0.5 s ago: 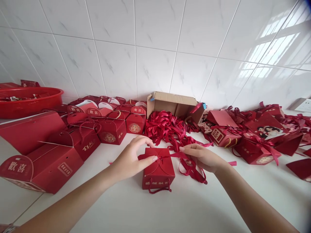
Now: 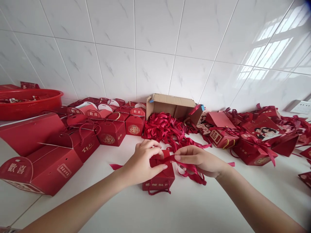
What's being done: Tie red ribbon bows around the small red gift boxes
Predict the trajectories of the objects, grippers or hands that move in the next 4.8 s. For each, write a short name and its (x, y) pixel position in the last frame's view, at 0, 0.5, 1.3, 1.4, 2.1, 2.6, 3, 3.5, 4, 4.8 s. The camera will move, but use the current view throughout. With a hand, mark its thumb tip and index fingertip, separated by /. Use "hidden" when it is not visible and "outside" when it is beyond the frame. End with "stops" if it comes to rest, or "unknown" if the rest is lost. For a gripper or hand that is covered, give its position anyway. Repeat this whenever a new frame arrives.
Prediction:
small red gift box with cord handle: (159, 172) (159, 173) (160, 176) (160, 176) (160, 176) (160, 176) (160, 176) (160, 176) (158, 176) (158, 184)
red satin ribbon: (167, 159) (163, 155) (157, 158) (156, 158) (161, 152) (161, 153) (158, 156) (158, 155) (158, 154) (169, 177)
left hand: (166, 165)/(162, 161) (161, 154)/(157, 157) (148, 157)/(135, 169) (147, 161)/(135, 172) (161, 144)/(160, 147) (154, 158)/(152, 159) (154, 161)/(152, 162) (152, 157)/(154, 158) (158, 159)/(157, 157) (160, 169)/(160, 172)
right hand: (175, 158)/(180, 164) (165, 161)/(161, 155) (161, 156)/(162, 163) (161, 156)/(160, 160) (160, 156)/(170, 166) (159, 156)/(168, 155) (161, 153)/(164, 153) (158, 160)/(156, 161) (158, 156)/(157, 164) (170, 180)/(170, 166)

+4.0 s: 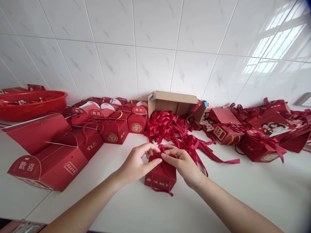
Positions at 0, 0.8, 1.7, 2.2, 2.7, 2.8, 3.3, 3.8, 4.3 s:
small red gift box with cord handle: (161, 173) (160, 181) stops
red satin ribbon: (160, 151) (171, 174) (170, 172) (169, 170) (170, 166) (170, 163) stops
left hand: (160, 156)/(160, 154) (162, 166)/(162, 169) (154, 162)/(157, 165) (160, 163)/(154, 163) (168, 162)/(160, 166) (167, 164)/(162, 166) (167, 160)/(163, 163) (167, 162)/(154, 165) (166, 166)/(159, 165)
right hand: (160, 153)/(159, 161) (172, 176)/(172, 163) (179, 168)/(160, 171) (177, 168)/(163, 175) (175, 156)/(179, 155) (176, 155)/(181, 154) (172, 158)/(172, 161) (173, 150)/(175, 159) (179, 156)/(173, 150)

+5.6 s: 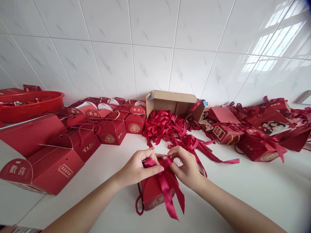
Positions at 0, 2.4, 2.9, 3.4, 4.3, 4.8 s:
small red gift box with cord handle: (155, 185) hidden (279, 164) stops
red satin ribbon: (164, 170) hidden hidden (291, 155) stops
small red gift box with gold-lettered flaps: (43, 170) (43, 170) (98, 175) (127, 177) (157, 163) (157, 163)
red satin ribbon: hidden hidden hidden (184, 167) (184, 153) (198, 157)
left hand: (163, 168)/(155, 169) (148, 149)/(148, 143) unknown

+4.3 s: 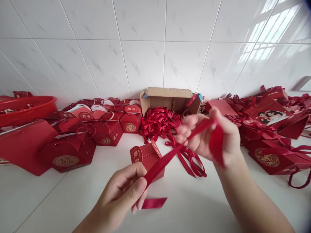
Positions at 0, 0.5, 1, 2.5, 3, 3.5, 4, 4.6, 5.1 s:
small red gift box with gold-lettered flaps: (147, 162) (147, 162) (147, 162) (148, 165) (149, 163) (146, 165) (144, 168) (144, 169) (142, 169)
red satin ribbon: (173, 153) (193, 154) (189, 160) (187, 164) (164, 153) (163, 152) (154, 170) (152, 172) (152, 175)
right hand: (209, 109)/(200, 132) (206, 102)/(212, 95) (185, 116)/(185, 109) (175, 149)/(165, 146) (150, 135)/(151, 142) (160, 129)/(162, 139) (139, 152)/(141, 160) (136, 155)/(137, 164) (140, 159)/(141, 169)

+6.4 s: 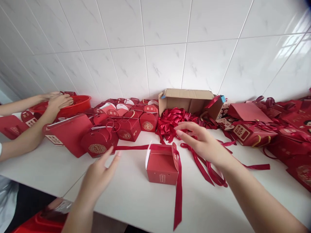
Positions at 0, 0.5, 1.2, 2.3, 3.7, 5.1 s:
red satin ribbon: (163, 149) (167, 149) (168, 150) (165, 147) (163, 148) (165, 155)
left hand: (122, 155)/(116, 148) (148, 146)/(150, 148) (143, 151)/(141, 158) (137, 154)/(137, 141) (115, 126)/(115, 135) (144, 101)/(146, 106)
right hand: (176, 134)/(173, 134) (179, 158)/(179, 155) (180, 150)/(190, 163) (189, 151)/(182, 144) (208, 125)/(209, 128) (200, 100)/(198, 102)

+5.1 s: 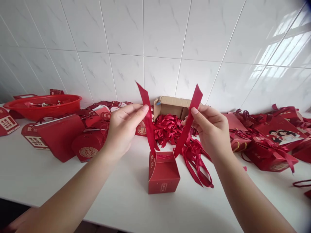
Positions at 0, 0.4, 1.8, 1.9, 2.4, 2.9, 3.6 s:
small red gift box with gold-lettered flaps: (163, 173) (163, 173) (163, 173) (163, 173) (166, 172) (168, 171) (169, 169)
red satin ribbon: (164, 155) (170, 129) (165, 160) (165, 160) (166, 159) (166, 159) (166, 161)
left hand: (149, 108)/(150, 112) (170, 115)/(167, 125) (116, 169)/(109, 175) (123, 166)/(117, 170) (169, 173)/(168, 157) (168, 169)/(167, 154) (157, 161)/(153, 158)
right hand: (194, 111)/(192, 112) (176, 115)/(170, 115) (208, 163)/(208, 166) (202, 156)/(200, 153) (173, 166)/(165, 156) (173, 166)/(165, 158) (174, 166)/(176, 168)

